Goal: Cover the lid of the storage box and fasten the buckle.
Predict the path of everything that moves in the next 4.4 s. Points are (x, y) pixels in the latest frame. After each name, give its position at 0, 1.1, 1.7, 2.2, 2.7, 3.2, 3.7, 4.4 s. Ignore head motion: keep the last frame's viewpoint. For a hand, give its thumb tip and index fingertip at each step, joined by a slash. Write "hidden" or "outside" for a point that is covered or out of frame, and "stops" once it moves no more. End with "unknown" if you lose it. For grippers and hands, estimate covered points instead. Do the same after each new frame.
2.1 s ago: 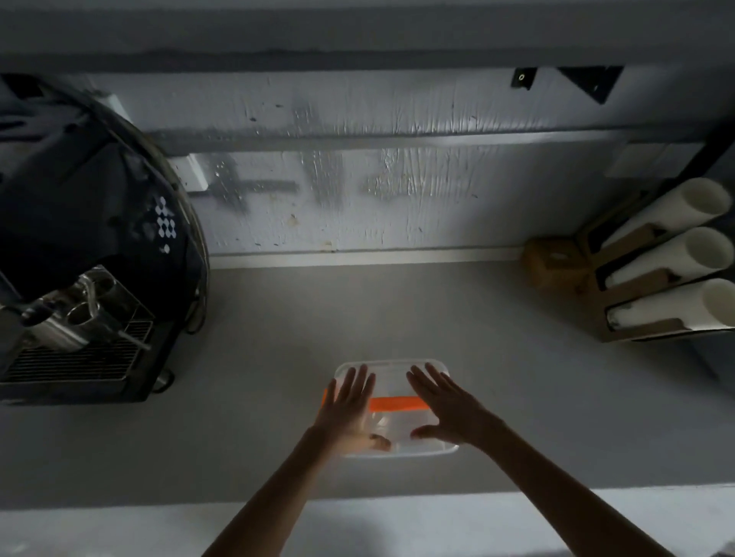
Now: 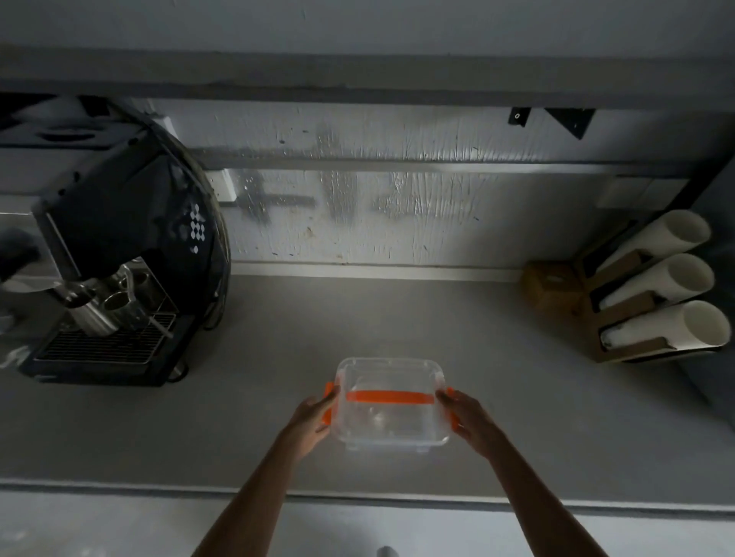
clear lidded storage box with orange handle and buckles: (390, 403) (391, 404) (391, 402) (391, 402) (390, 401) (390, 400) (420, 369) (421, 361)
left hand: (343, 391)/(343, 395) (346, 390)/(338, 385) (355, 382)/(333, 371) (355, 383)/(332, 370) (355, 382)/(334, 370) (358, 400)/(349, 393) (396, 378)/(391, 358) (418, 394)/(394, 366)
right hand: (436, 394)/(434, 396) (433, 391)/(433, 408) (439, 395)/(444, 402) (439, 395)/(443, 400) (440, 394)/(446, 383) (438, 407)/(438, 401) (458, 384)/(460, 380) (442, 399)/(449, 367)

